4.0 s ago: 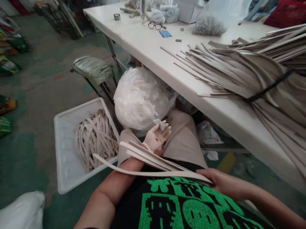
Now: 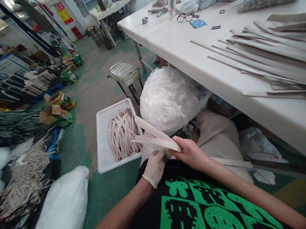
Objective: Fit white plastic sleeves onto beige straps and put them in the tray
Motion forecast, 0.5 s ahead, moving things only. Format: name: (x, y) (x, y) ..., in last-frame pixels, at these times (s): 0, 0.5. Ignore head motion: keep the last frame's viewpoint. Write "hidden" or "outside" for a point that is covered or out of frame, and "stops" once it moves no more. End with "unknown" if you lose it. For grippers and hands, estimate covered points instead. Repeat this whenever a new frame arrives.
bunch of beige straps: (165, 141) (173, 142)

